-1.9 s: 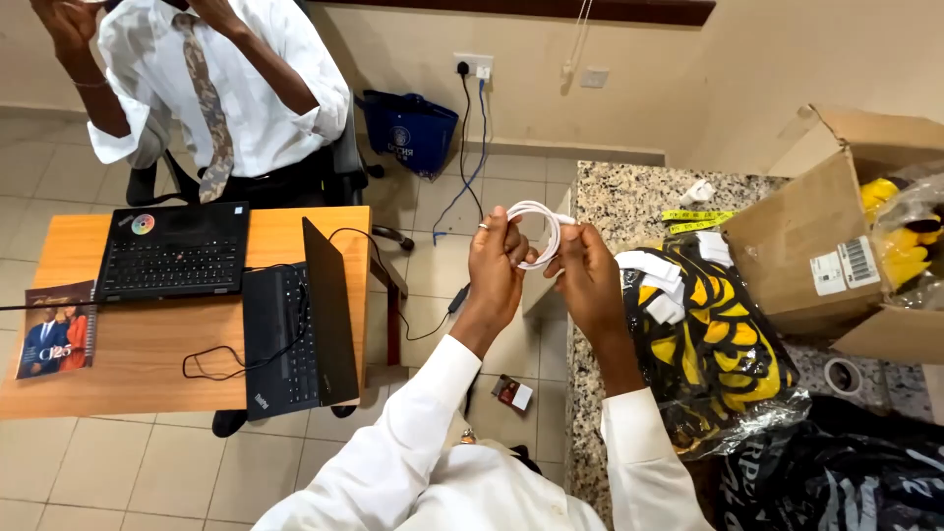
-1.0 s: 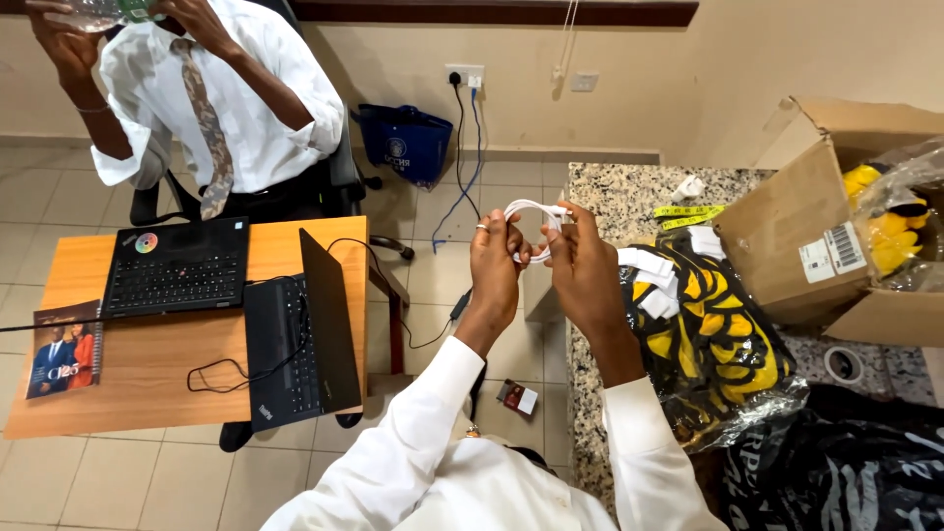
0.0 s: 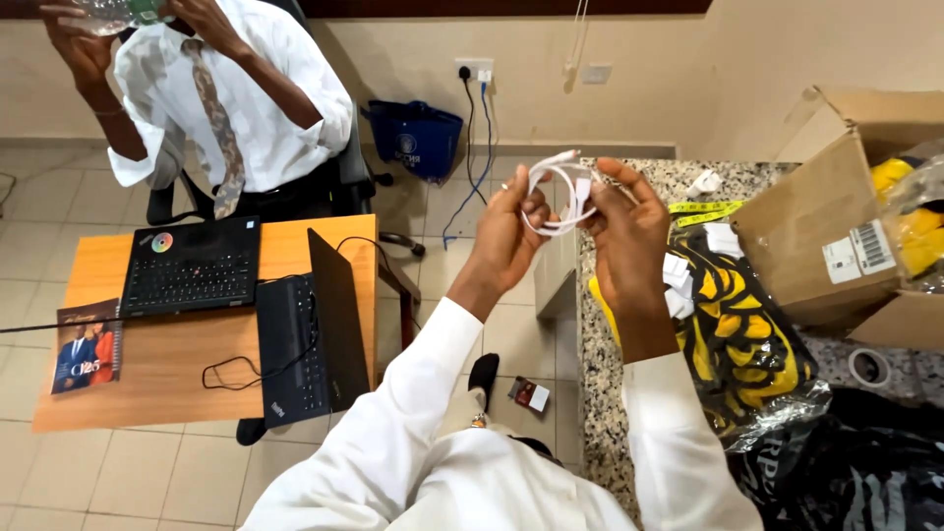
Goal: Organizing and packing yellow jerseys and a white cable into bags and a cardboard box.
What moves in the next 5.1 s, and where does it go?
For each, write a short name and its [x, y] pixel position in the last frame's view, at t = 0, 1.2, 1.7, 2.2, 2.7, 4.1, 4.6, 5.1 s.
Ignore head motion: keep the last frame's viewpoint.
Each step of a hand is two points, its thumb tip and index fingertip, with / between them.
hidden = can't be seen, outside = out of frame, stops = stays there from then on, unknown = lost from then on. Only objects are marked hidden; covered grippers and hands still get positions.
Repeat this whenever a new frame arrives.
coiled white cable: [555, 196] [584, 261] [537, 268] [566, 255] [571, 248] [532, 235] [607, 227] [483, 250]
left hand: [517, 168]/[543, 181] [553, 250]/[569, 252] [512, 236]/[522, 248] [543, 221]/[552, 236] [553, 219]/[561, 230] [502, 201]/[499, 211] [569, 204]/[583, 194] [418, 230]/[440, 197]
right hand: [595, 188]/[595, 167] [606, 252]/[603, 236] [561, 285]/[551, 273] [589, 264]/[588, 256] [582, 254]/[586, 241] [630, 205]/[619, 196] [612, 215]/[609, 205] [471, 255]/[468, 230]

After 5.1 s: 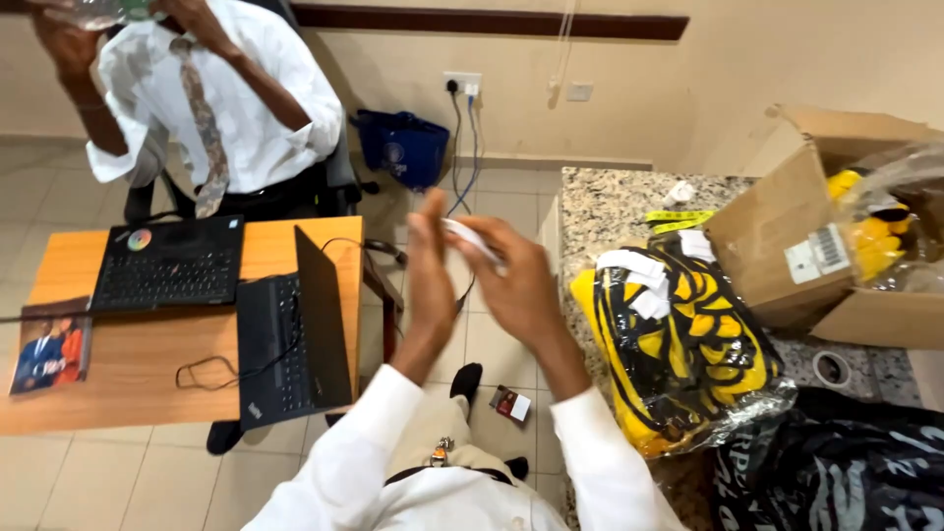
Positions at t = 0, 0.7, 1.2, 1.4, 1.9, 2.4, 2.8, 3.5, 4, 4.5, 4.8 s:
coiled white cable: [472, 240] [365, 221] [542, 286] [563, 299] [567, 303] [548, 292] [570, 233] [543, 266] [524, 287] [519, 291] [502, 270]
left hand: [409, 221]/[431, 192] [281, 251]/[304, 206] [513, 258]/[521, 257] [535, 272]/[543, 273] [550, 284]/[550, 277] [534, 254]/[537, 254] [487, 210]/[514, 208] [520, 241]/[527, 238] [505, 258]/[504, 261] [488, 266]/[492, 262] [467, 260]/[469, 252]
right hand: [460, 244]/[458, 221] [367, 236]/[358, 214] [545, 267]/[535, 255] [571, 279]/[562, 265] [581, 276]/[573, 265] [559, 266]/[550, 254] [593, 222]/[580, 216] [559, 249]/[556, 239] [546, 272]/[536, 264] [539, 279]/[524, 266] [550, 273]/[535, 261]

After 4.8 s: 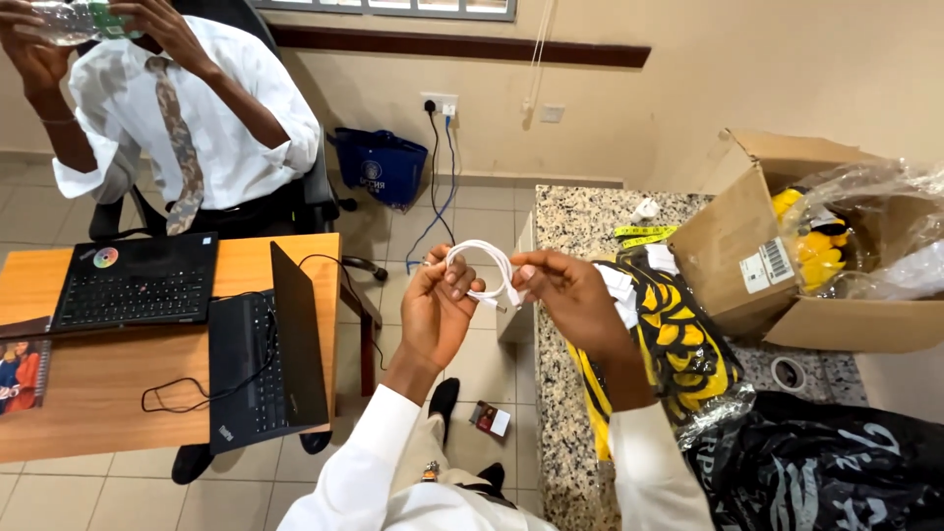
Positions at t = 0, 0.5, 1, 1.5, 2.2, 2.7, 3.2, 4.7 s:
coiled white cable: [478, 273] [476, 264] [408, 223] [474, 276] [503, 298] [502, 299] [483, 280] [518, 244]
left hand: [445, 264]/[446, 257] [442, 255]/[453, 240] [380, 206]/[383, 222] [442, 259]/[441, 268] [474, 283]/[488, 271] [488, 275]/[486, 280] [466, 250]/[460, 255] [501, 214]/[502, 214]
right hand: [523, 276]/[509, 264] [506, 267]/[506, 253] [547, 215]/[526, 209] [524, 261]/[512, 258] [523, 280]/[518, 268] [528, 272]/[528, 263] [518, 240]/[513, 227] [548, 246]/[548, 233]

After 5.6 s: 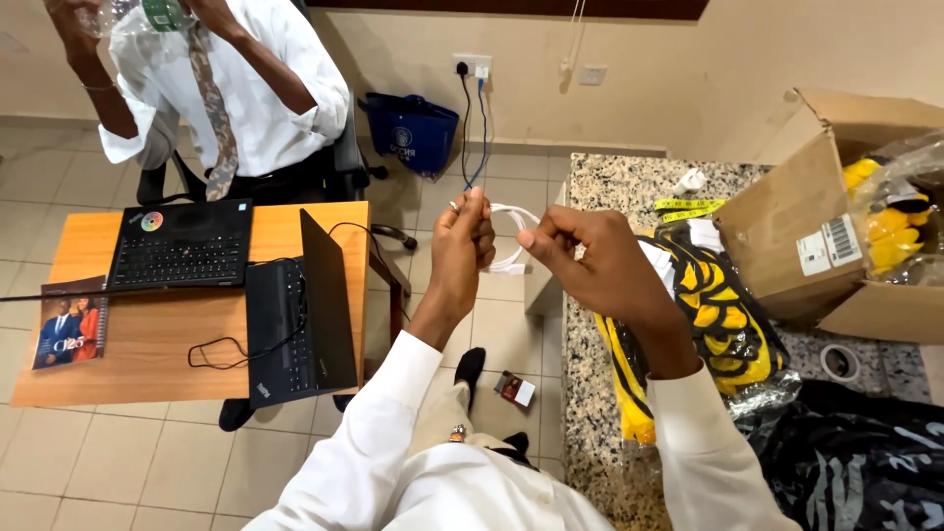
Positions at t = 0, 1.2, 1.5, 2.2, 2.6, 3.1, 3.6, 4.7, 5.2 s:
coiled white cable: [509, 239] [503, 195] [502, 178] [564, 248] [558, 264] [545, 270] [546, 259] [552, 257] [671, 306]
left hand: [473, 189]/[479, 218] [460, 156]/[475, 188] [466, 151]/[491, 148] [552, 209]/[569, 195] [550, 228]/[567, 227] [538, 234]/[540, 235] [539, 223]/[539, 231] [547, 205]/[553, 229] [675, 271]/[679, 275]
right hand: [523, 235]/[548, 250] [540, 185]/[533, 172] [537, 198]/[537, 135] [612, 240]/[644, 204] [566, 252]/[564, 233] [562, 252]/[560, 241] [567, 239]/[567, 227] [561, 242]/[563, 217] [703, 312]/[695, 297]

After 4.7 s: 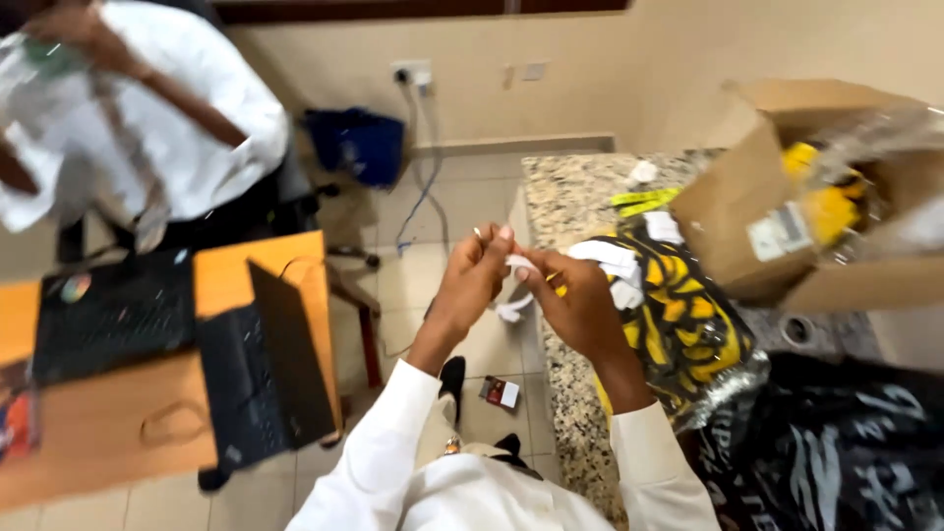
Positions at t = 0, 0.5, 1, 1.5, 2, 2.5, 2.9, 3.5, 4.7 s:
coiled white cable: [515, 286] [635, 321] [671, 340] [620, 289] [654, 290] [599, 291] [551, 302] [577, 286] [582, 305]
left hand: [505, 233]/[512, 256] [637, 286]/[640, 289] [647, 332]/[655, 322] [605, 293]/[605, 286] [640, 291]/[643, 280] [581, 300]/[584, 283] [531, 296]/[540, 290] [557, 292]/[558, 255] [574, 275]/[584, 277]
right hand: [523, 272]/[522, 244] [666, 324]/[657, 308] [689, 350]/[689, 332] [646, 321]/[642, 302] [684, 297]/[711, 291] [614, 284]/[642, 270] [567, 296]/[571, 282] [593, 277]/[606, 253] [602, 305]/[604, 286]

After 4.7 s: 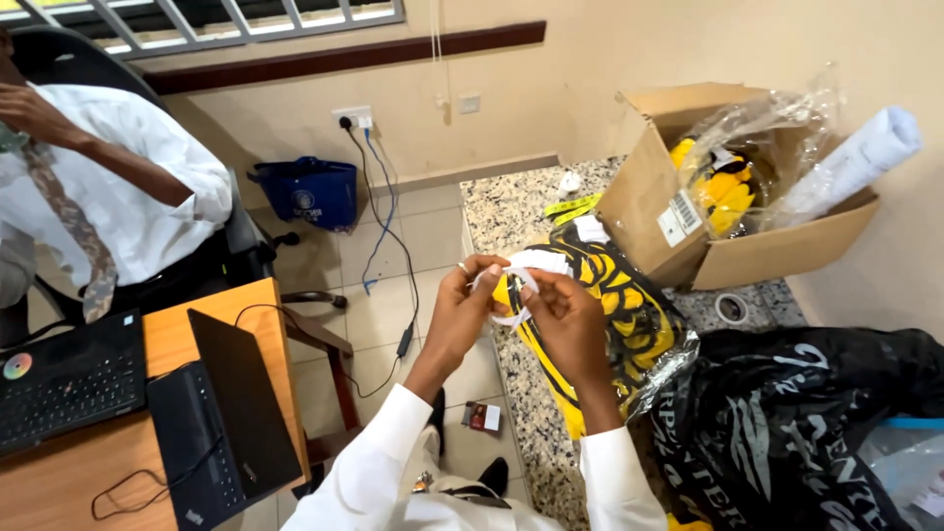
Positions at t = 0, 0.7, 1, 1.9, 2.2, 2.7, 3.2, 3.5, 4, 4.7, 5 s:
coiled white cable: [510, 295] [551, 304] [631, 334] [718, 343] [735, 294] [783, 315] [922, 480] [930, 491] outside outside outside
left hand: [497, 269]/[509, 270] [532, 291]/[528, 279] [604, 312]/[604, 302] [681, 328]/[683, 310] [654, 301]/[660, 278] [673, 286]/[690, 278] [737, 374]/[749, 377] [746, 388]/[753, 389] [743, 405]/[756, 406] [683, 337]/[739, 352] [624, 290]/[664, 291]
right hand: [527, 292]/[527, 275] [571, 301]/[570, 293] [645, 331]/[647, 315] [735, 353]/[727, 340] [753, 307]/[751, 294] [815, 332]/[825, 306] [939, 507]/outside [939, 516]/outside outside [737, 368]/[732, 320] [647, 350]/[652, 290]

